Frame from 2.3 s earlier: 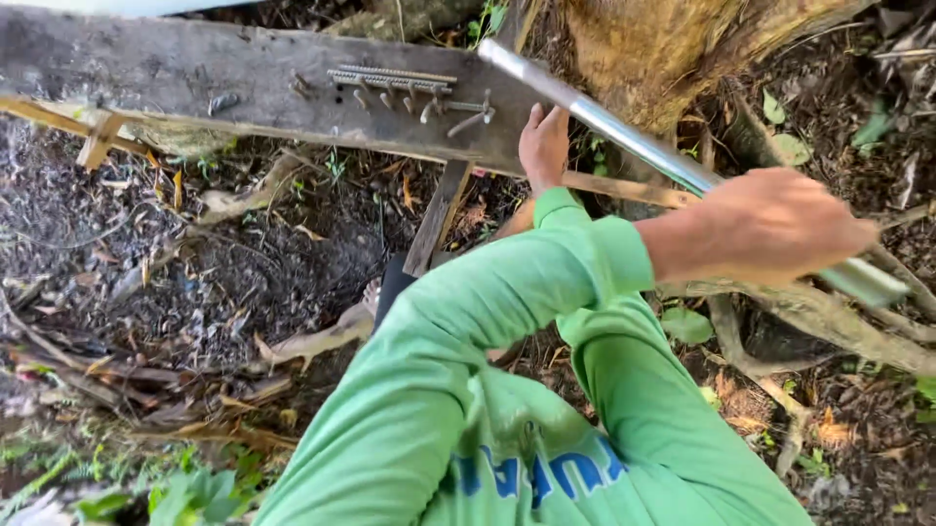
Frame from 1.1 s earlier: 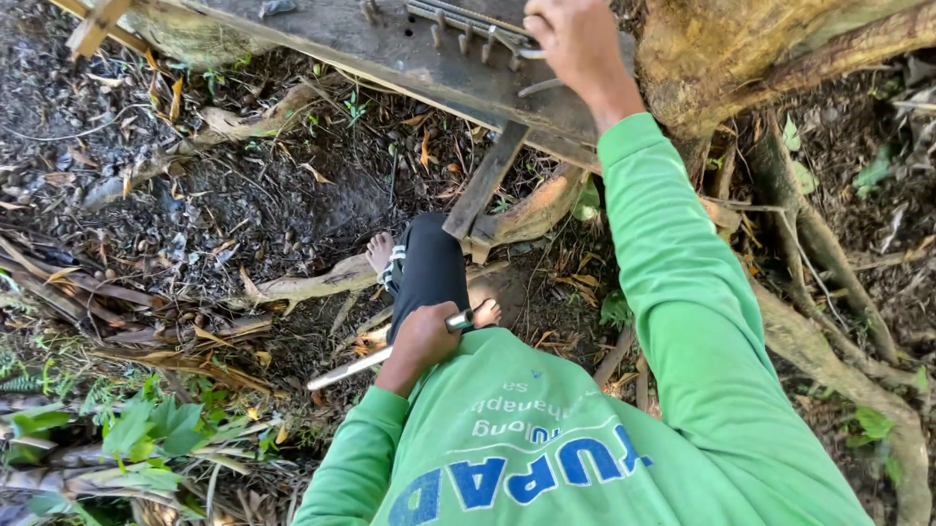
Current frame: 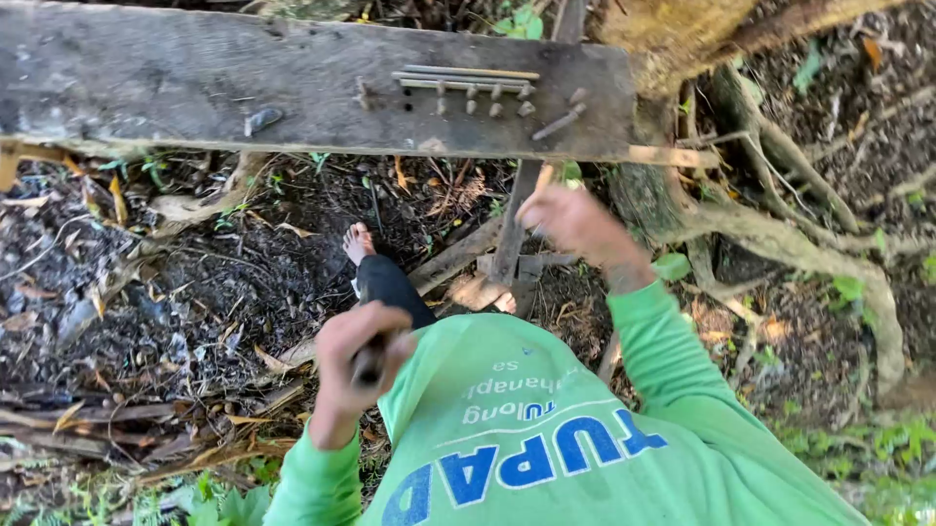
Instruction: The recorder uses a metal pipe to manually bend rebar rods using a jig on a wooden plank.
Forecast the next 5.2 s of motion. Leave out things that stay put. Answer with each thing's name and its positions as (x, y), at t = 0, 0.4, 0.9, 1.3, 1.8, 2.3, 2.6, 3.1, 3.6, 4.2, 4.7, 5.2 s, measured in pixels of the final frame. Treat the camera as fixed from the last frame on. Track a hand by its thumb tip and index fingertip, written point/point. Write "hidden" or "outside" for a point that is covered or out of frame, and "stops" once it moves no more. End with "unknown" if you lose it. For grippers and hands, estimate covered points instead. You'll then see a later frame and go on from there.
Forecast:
shiny metal pipe: (369, 362) (509, 358) (533, 226) (515, 176) (513, 168) (525, 176) (506, 181) (508, 178) (514, 167) (500, 169) (497, 206) (415, 168)
U-shaped bent rebar piece: (533, 221) (532, 284) hidden hidden hidden (595, 198) (592, 198) hidden hidden hidden (594, 188) hidden
left hand: (416, 334)/(403, 330) outside/(490, 499) (531, 304)/(518, 266) (509, 240)/(505, 197) (509, 226)/(506, 186) (515, 239)/(513, 194) (500, 230)/(501, 183) (504, 230)/(503, 185) (507, 213)/(508, 165) (494, 204)/(496, 156) (485, 251)/(476, 209) (394, 233)/(380, 175)
right hand: (526, 217)/(520, 218) (515, 247)/(477, 252) (540, 249)/(533, 249) (610, 114)/(623, 111) (580, 117)/(597, 113) (585, 123)/(587, 123) (581, 123)/(584, 125) (584, 124)/(579, 127) (586, 120)/(582, 124) (584, 118)/(592, 116) (597, 116)/(583, 130) (594, 119)/(590, 136)

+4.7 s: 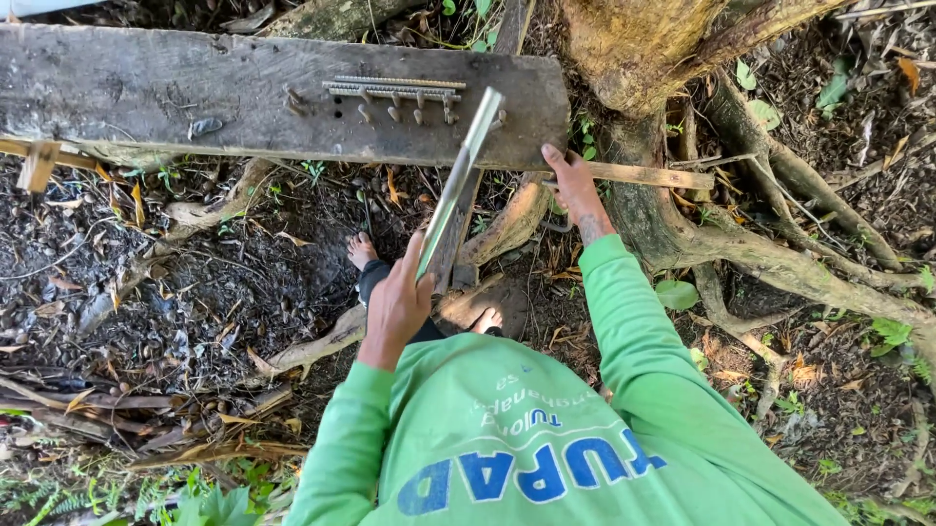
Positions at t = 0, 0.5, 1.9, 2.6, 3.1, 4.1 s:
shiny metal pipe: (436, 231) (339, 194) (222, 162) (245, 147) (249, 133) (210, 127)
U-shaped bent rebar piece: (556, 216) hidden (423, 91) (421, 101) (451, 125) (335, 178)
left hand: (426, 273)/(413, 233) (316, 252)/(303, 200) (183, 197)/(195, 158) (200, 179)/(219, 135) (209, 158)/(235, 124) (194, 133)/(235, 109)
right hand: (545, 147)/(545, 160) (541, 150)/(550, 166) (410, 64)/(427, 75) (414, 57)/(447, 87) (481, 91)/(475, 116) (362, 103)/(347, 119)

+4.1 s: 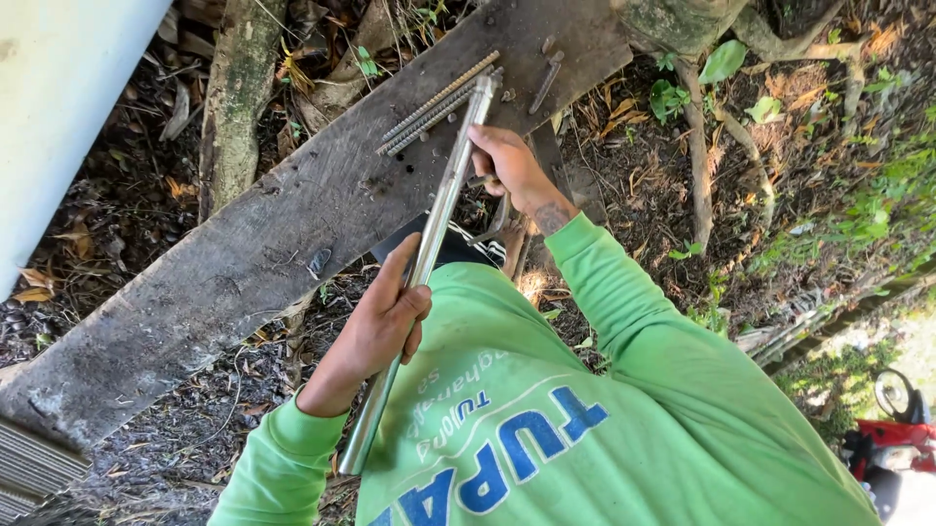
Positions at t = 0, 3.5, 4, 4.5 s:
shiny metal pipe: (420, 270) (671, 252) (618, 240) (521, 211)
left hand: (424, 288)/(411, 235) (729, 286)/(666, 256) (630, 268)/(614, 241) (519, 258)/(535, 211)

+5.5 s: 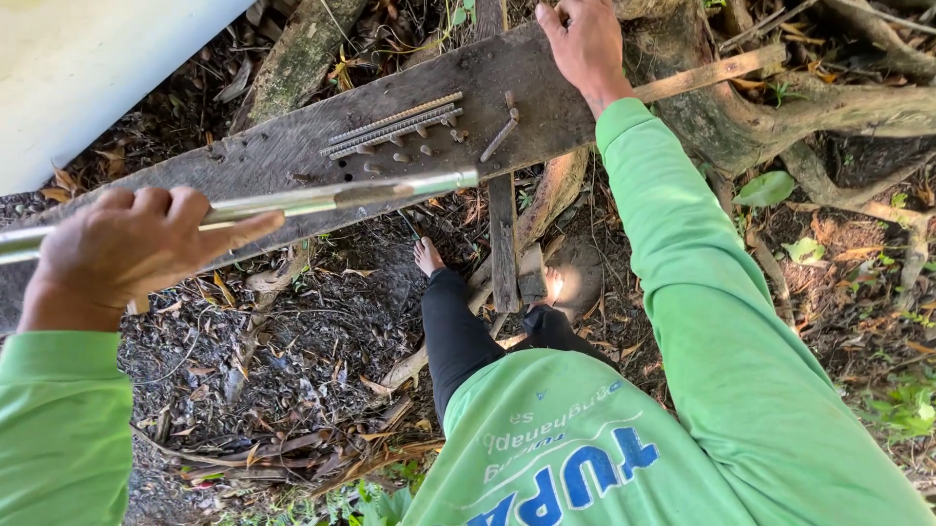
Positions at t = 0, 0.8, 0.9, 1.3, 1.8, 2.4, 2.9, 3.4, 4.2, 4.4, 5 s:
shiny metal pipe: (219, 213) (209, 179) (216, 181) (232, 193) (377, 266) (432, 201) (441, 189) (433, 188) (438, 179) (440, 174) (447, 175)
left hand: (216, 227)/(273, 209) (180, 194)/(232, 175) (202, 185)/(266, 172) (217, 200)/(269, 186) (399, 304)/(365, 280) (452, 252)/(420, 224) (459, 241)/(427, 206) (454, 242)/(422, 205) (460, 239)/(428, 208) (457, 231)/(429, 198) (466, 232)/(436, 201)

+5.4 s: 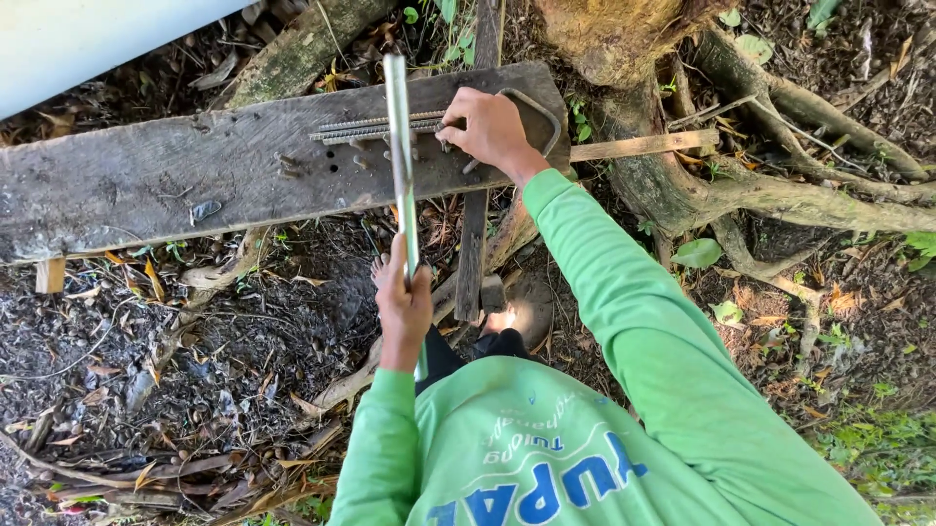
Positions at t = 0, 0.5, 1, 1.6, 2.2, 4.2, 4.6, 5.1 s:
shiny metal pipe: (408, 219) (356, 339) (400, 340) (314, 340) (212, 307) hidden (176, 233) (181, 235)
U-shaped bent rebar piece: (535, 105) (528, 102) (542, 106) (159, 178) (76, 198) stops
short straight rebar rod: hidden hidden hidden hidden hidden (530, 84) (552, 127) (496, 143)
left hand: (422, 268)/(397, 237) (379, 381)/(346, 360) (405, 380)/(385, 350) (313, 365)/(307, 327) (209, 341)/(196, 306) unknown
right hand: (440, 136)/(449, 129) (513, 87)/(507, 74) (545, 100)/(544, 91) (188, 181)/(177, 171) (103, 182)/(105, 177) (554, 91)/(541, 89) (574, 127)/(571, 121) (516, 141)/(514, 134)

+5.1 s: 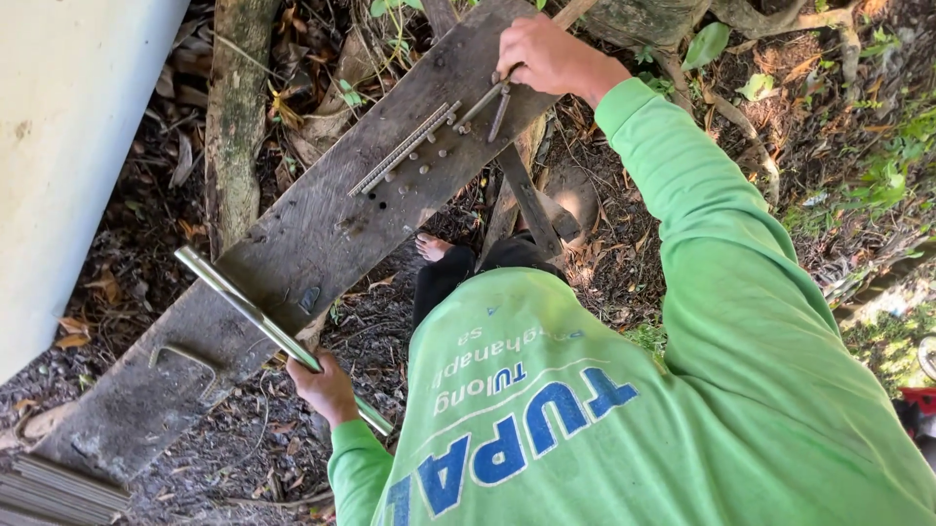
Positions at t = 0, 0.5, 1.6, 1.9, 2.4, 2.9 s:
shiny metal pipe: (285, 342) (286, 346) (623, 31) (696, 16) outside outside
short straight rebar rod: (490, 95) (477, 114) (532, 79) (503, 61) stops
left hand: (318, 351)/(305, 350) (321, 351)/(309, 353) (518, 102)/(509, 82) (488, 75)/(488, 72) (489, 64)/(489, 59) (488, 66)/(490, 66)
right hand: (508, 82)/(502, 76) (518, 78)/(515, 72) (662, 91)/(669, 86) (701, 34)/(725, 28) outside outside

